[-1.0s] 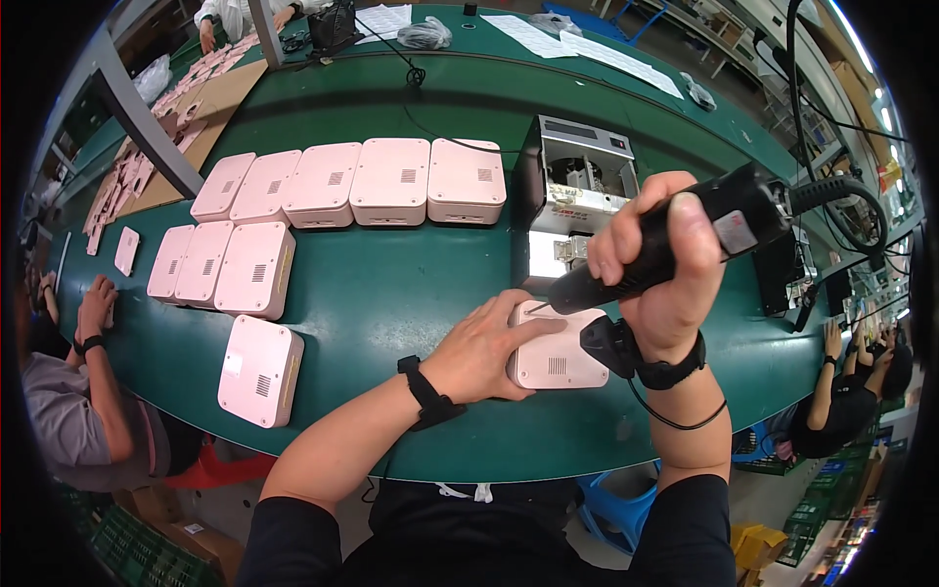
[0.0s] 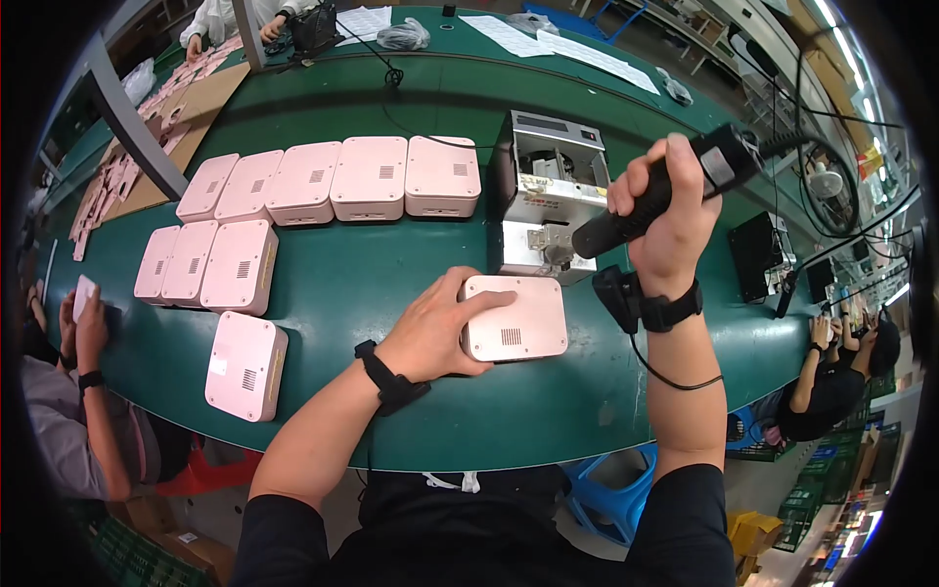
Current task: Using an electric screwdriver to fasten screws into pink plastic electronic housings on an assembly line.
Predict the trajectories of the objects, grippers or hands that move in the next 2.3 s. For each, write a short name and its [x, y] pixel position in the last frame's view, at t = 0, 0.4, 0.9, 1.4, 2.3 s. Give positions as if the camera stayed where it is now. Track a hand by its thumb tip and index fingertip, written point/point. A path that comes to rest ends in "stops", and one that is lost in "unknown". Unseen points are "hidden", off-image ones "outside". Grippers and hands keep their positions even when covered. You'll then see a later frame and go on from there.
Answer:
black electric screwdriver: [668, 191] [695, 291] [680, 288] [671, 303] [664, 310]
right hand: [696, 150]/[663, 154] [731, 249]/[692, 248] [705, 253]/[670, 254] [702, 274]/[664, 271] [737, 276]/[667, 258]

